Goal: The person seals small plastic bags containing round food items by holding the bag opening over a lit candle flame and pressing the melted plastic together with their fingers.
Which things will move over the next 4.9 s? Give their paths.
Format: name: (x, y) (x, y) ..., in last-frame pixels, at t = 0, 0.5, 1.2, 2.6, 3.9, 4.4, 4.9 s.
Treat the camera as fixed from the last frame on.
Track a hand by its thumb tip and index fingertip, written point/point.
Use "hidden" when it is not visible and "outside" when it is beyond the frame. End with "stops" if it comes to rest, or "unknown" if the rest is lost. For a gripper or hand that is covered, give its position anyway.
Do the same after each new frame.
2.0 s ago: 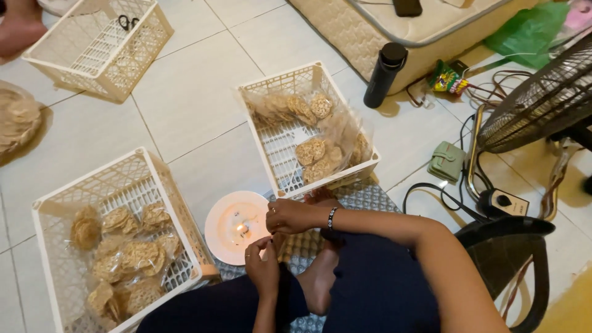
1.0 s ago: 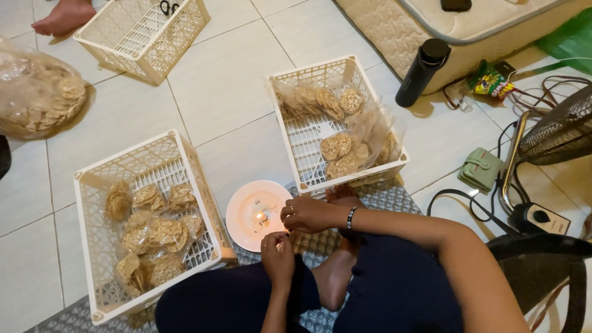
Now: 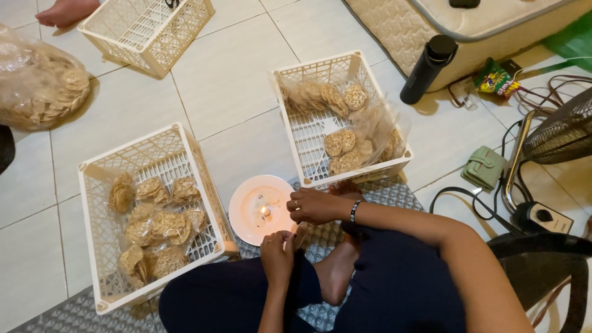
small clear plastic bag of round crackers: (301, 232) (298, 233) (297, 238) (289, 251) (300, 242) stops
left hand: (292, 238)/(290, 238) (288, 239)/(286, 240) (287, 241)/(285, 239) (268, 247)/(269, 250) (278, 238)/(277, 236) (270, 240)/(272, 237) (268, 242)/(273, 235)
right hand: (299, 222)/(301, 218) (300, 217)/(301, 214) (296, 231)/(293, 229) (300, 207)/(300, 202) (291, 219)/(292, 217) (292, 211)/(286, 218) (291, 210)/(284, 217)

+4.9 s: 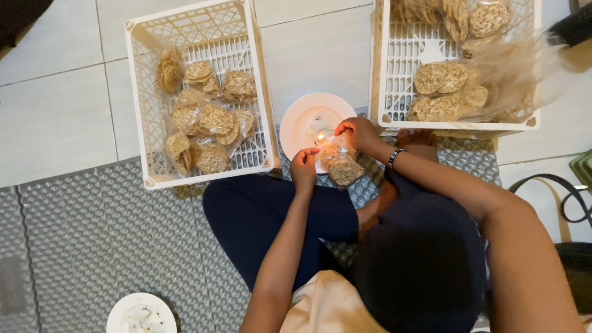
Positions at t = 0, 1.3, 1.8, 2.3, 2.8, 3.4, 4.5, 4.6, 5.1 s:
small clear plastic bag of round crackers: (342, 166) (339, 162) (341, 159) (343, 158) (346, 157) stops
left hand: (311, 156)/(318, 151) (311, 153)/(301, 153) (312, 152)/(303, 152) (315, 151)/(305, 150) (318, 148)/(303, 150) (317, 152)/(304, 151) (310, 157)/(308, 152) (316, 155)/(316, 153) (328, 159)/(327, 158)

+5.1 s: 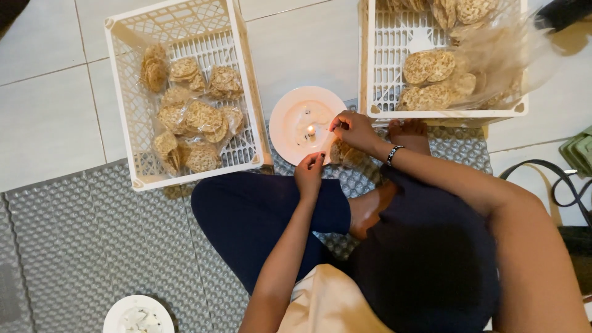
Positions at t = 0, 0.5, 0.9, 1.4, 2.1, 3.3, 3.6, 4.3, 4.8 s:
left hand: (324, 156)/(323, 155) (319, 151)/(317, 149) (319, 147)/(317, 145) (317, 144)/(313, 143) (314, 142)/(298, 147) (314, 142)/(299, 146) (316, 149)/(300, 155) (311, 157)/(308, 154) (320, 156)/(317, 154)
right hand: (337, 130)/(334, 131) (339, 122)/(332, 116) (344, 120)/(334, 126) (342, 121)/(333, 122) (341, 123)/(335, 119) (340, 124)/(336, 119) (340, 126)/(334, 127) (338, 131)/(335, 134) (337, 134)/(333, 137)

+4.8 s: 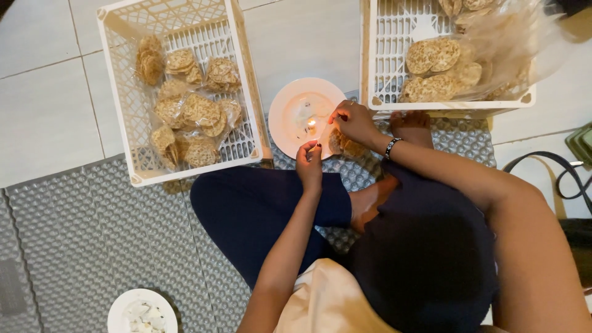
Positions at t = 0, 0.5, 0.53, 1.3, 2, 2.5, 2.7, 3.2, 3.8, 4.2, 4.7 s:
left hand: (319, 144)/(315, 142) (320, 149)/(315, 150) (320, 149)/(314, 149) (324, 146)/(313, 138) (322, 137)/(320, 135) (313, 136)/(313, 134) (311, 136)/(312, 135) stops
right hand: (336, 121)/(332, 124) (337, 121)/(332, 124) (337, 121)/(332, 124) (336, 120)/(330, 125) (335, 113)/(329, 114) (334, 110)/(329, 97) stops

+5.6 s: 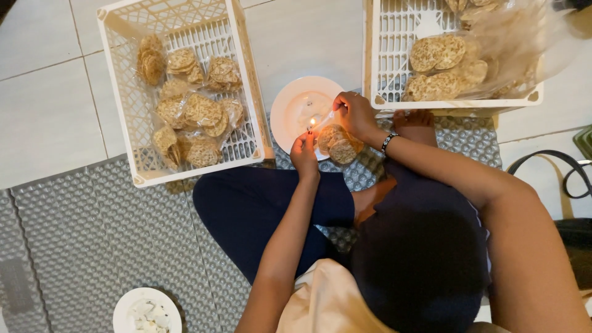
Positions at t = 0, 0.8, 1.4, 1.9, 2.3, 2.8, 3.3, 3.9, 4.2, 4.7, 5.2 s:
left hand: (311, 132)/(313, 132) (308, 135)/(311, 135) (306, 140)/(307, 139) (305, 142)/(308, 142) (306, 150)/(306, 150) (307, 153)/(307, 154) (307, 157)/(308, 159) (313, 150)/(309, 142) (317, 149)/(307, 142) (322, 146)/(321, 143) (325, 147)/(304, 134)
right hand: (339, 105)/(334, 110) (337, 108)/(334, 108) (333, 112)/(332, 105) (331, 116)/(330, 107) (329, 118)/(328, 108) (329, 119)/(327, 109) (327, 123)/(327, 110) (333, 122)/(332, 110) stops

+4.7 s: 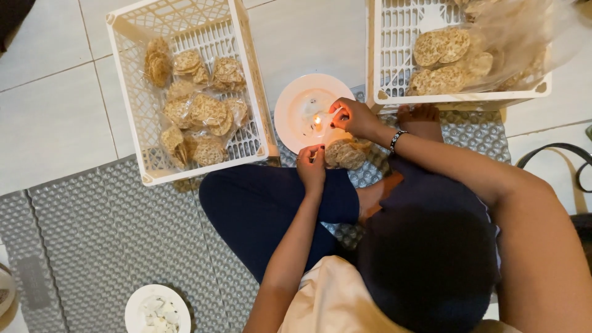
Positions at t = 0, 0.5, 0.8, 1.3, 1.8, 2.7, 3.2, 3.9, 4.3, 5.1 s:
small clear plastic bag of round crackers: (345, 150) (346, 149) (346, 149) (345, 151) (348, 151) (352, 142) (356, 143) (346, 137) (348, 141) (350, 140)
left hand: (324, 148)/(323, 145) (326, 149)/(306, 136) (338, 148)/(313, 134) (331, 145)/(318, 138) (331, 145)/(324, 139) (333, 134)/(335, 131) (341, 133)/(342, 129) (332, 134)/(331, 132) (337, 136)/(335, 134) (338, 135)/(338, 131)
right hand: (336, 123)/(333, 113) (336, 125)/(334, 115) (334, 126)/(334, 118) (336, 134)/(336, 132) (333, 138)/(333, 137) (336, 131)/(337, 126) (344, 131)/(352, 127) (339, 129)/(347, 127) (338, 132)/(344, 126) (344, 133)/(351, 129)

